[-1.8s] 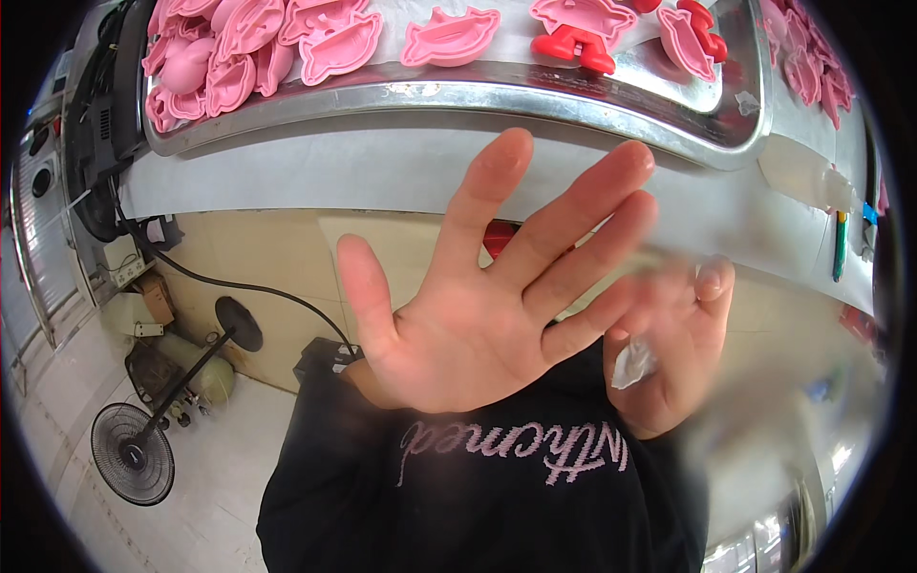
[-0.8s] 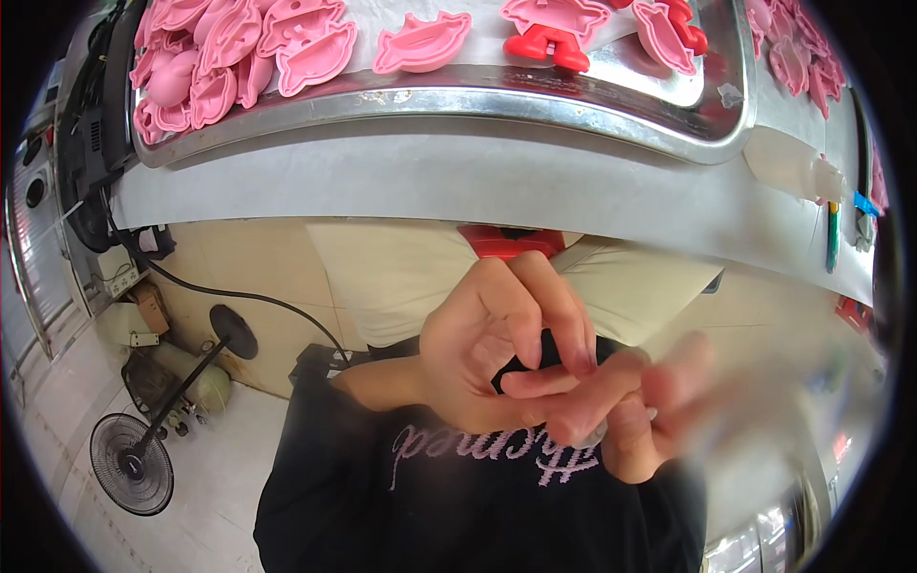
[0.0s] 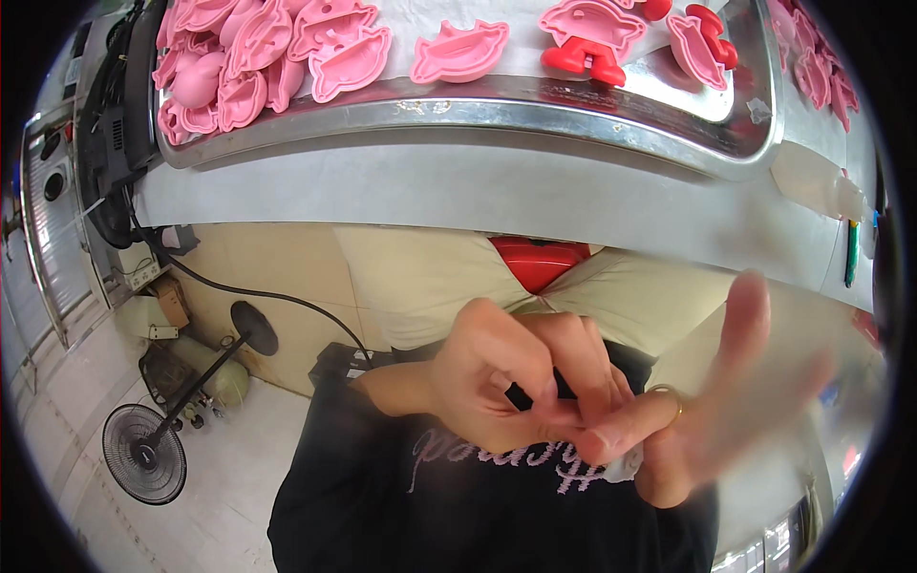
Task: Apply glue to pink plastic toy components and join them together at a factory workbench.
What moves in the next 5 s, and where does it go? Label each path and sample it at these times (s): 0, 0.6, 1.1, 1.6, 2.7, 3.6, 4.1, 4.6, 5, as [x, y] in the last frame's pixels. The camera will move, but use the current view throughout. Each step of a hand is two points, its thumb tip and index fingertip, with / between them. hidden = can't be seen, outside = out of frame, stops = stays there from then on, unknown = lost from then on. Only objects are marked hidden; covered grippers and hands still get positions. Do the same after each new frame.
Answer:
small crumpled white tissue: [619, 466] [622, 440] [631, 435] [634, 446] [627, 428] [623, 423] [621, 421] [618, 419] [622, 403]
left hand: [583, 429]/[544, 402] [579, 383]/[579, 376] [555, 360]/[565, 364] [561, 362]/[587, 352] [568, 328]/[573, 341] [566, 328]/[578, 336] [570, 334]/[568, 359] [569, 320]/[578, 331] [588, 311]/[578, 292]
right hand: [638, 428]/[702, 380] [649, 436]/[666, 390] [722, 350]/[631, 304] [698, 370]/[656, 316] [708, 337]/[612, 285] [689, 354]/[599, 324] unknown

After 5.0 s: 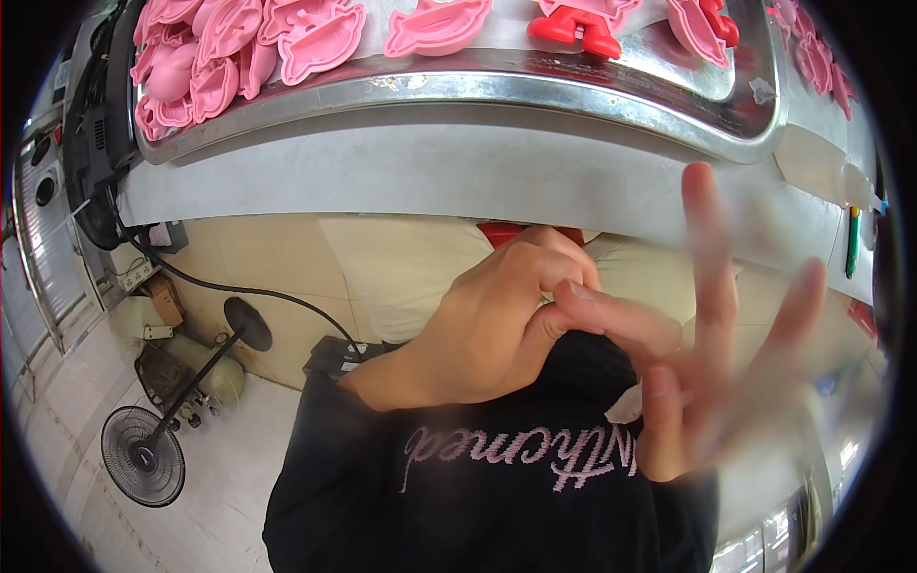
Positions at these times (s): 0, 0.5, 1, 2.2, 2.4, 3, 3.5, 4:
small crumpled white tissue: [626, 405] [640, 415] [646, 406] [664, 525] [650, 531] hidden hidden hidden
left hand: [587, 304]/[576, 284] [580, 317]/[577, 310] [567, 333]/[569, 350] [594, 390]/[597, 362] [586, 387]/[570, 367] [602, 419]/[604, 413] [603, 365]/[620, 378] [618, 334]/[619, 331]
right hand: [664, 379]/[822, 260] [659, 380]/[818, 230] [695, 333]/[754, 179] [688, 525]/[784, 384] [669, 529]/[760, 419] [684, 525]/[762, 445] [746, 434]/[803, 338] unknown

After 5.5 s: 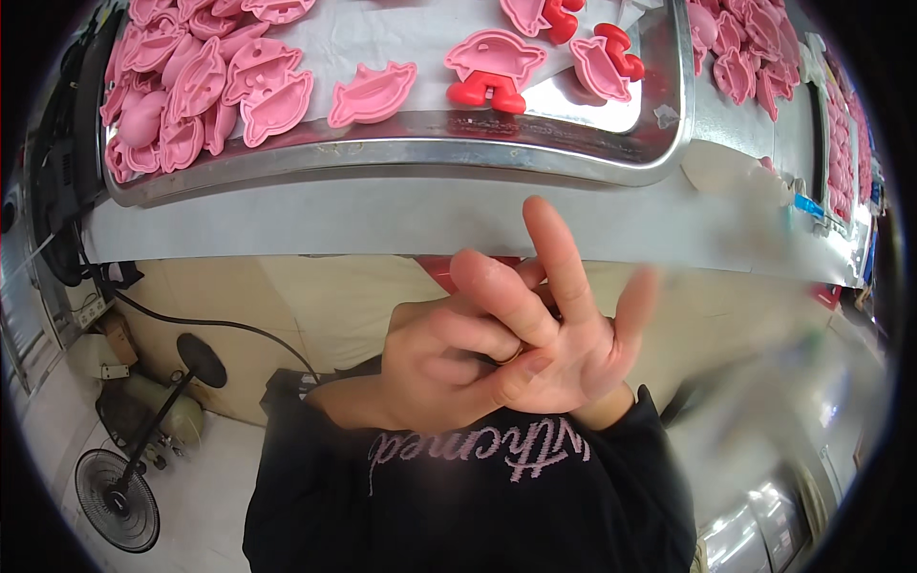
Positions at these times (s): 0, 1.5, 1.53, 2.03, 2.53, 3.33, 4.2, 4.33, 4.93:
left hand: [527, 363]/[534, 310] [539, 352]/[506, 287] [540, 353]/[508, 286] [529, 338]/[506, 277] [533, 343]/[506, 276] [549, 389]/[530, 398] [501, 376]/[506, 369] [505, 384]/[513, 374] [510, 370]/[514, 380]
right hand: [657, 261]/[526, 198] [672, 271]/[546, 201] [672, 271]/[545, 202] [569, 428]/[565, 192] [548, 423]/[579, 186] [554, 414]/[625, 185] [519, 386]/[643, 180] [520, 387]/[633, 175] [516, 384]/[646, 149]

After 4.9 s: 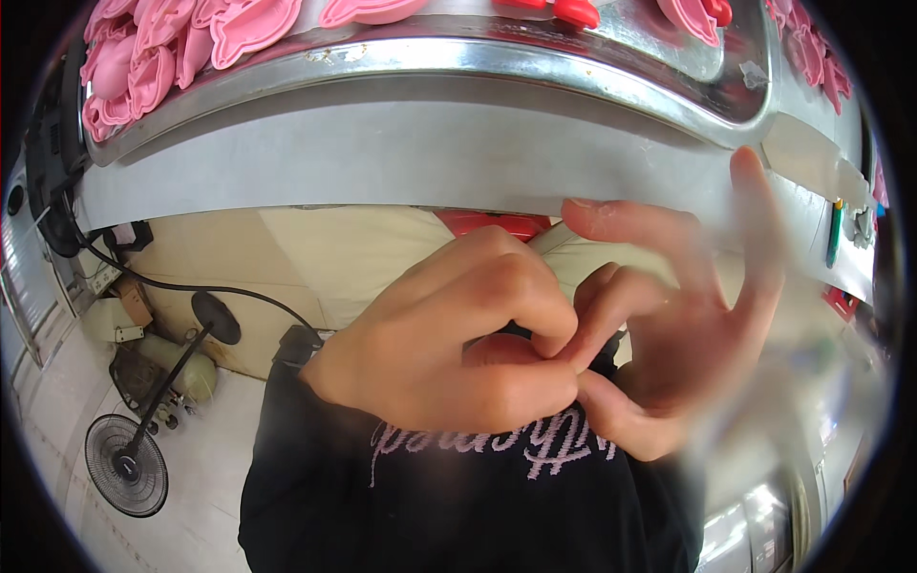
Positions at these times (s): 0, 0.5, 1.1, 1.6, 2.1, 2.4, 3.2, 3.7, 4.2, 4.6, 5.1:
left hand: [546, 359]/[554, 378] [538, 388]/[545, 369] [555, 398]/[556, 372] [519, 418]/[562, 310] [293, 178]/[540, 86] unknown
right hand: [559, 388]/[739, 105] [544, 430]/[837, 242] [550, 348]/[839, 265] [782, 384]/[786, 170] [787, 248]/[714, 115] unknown

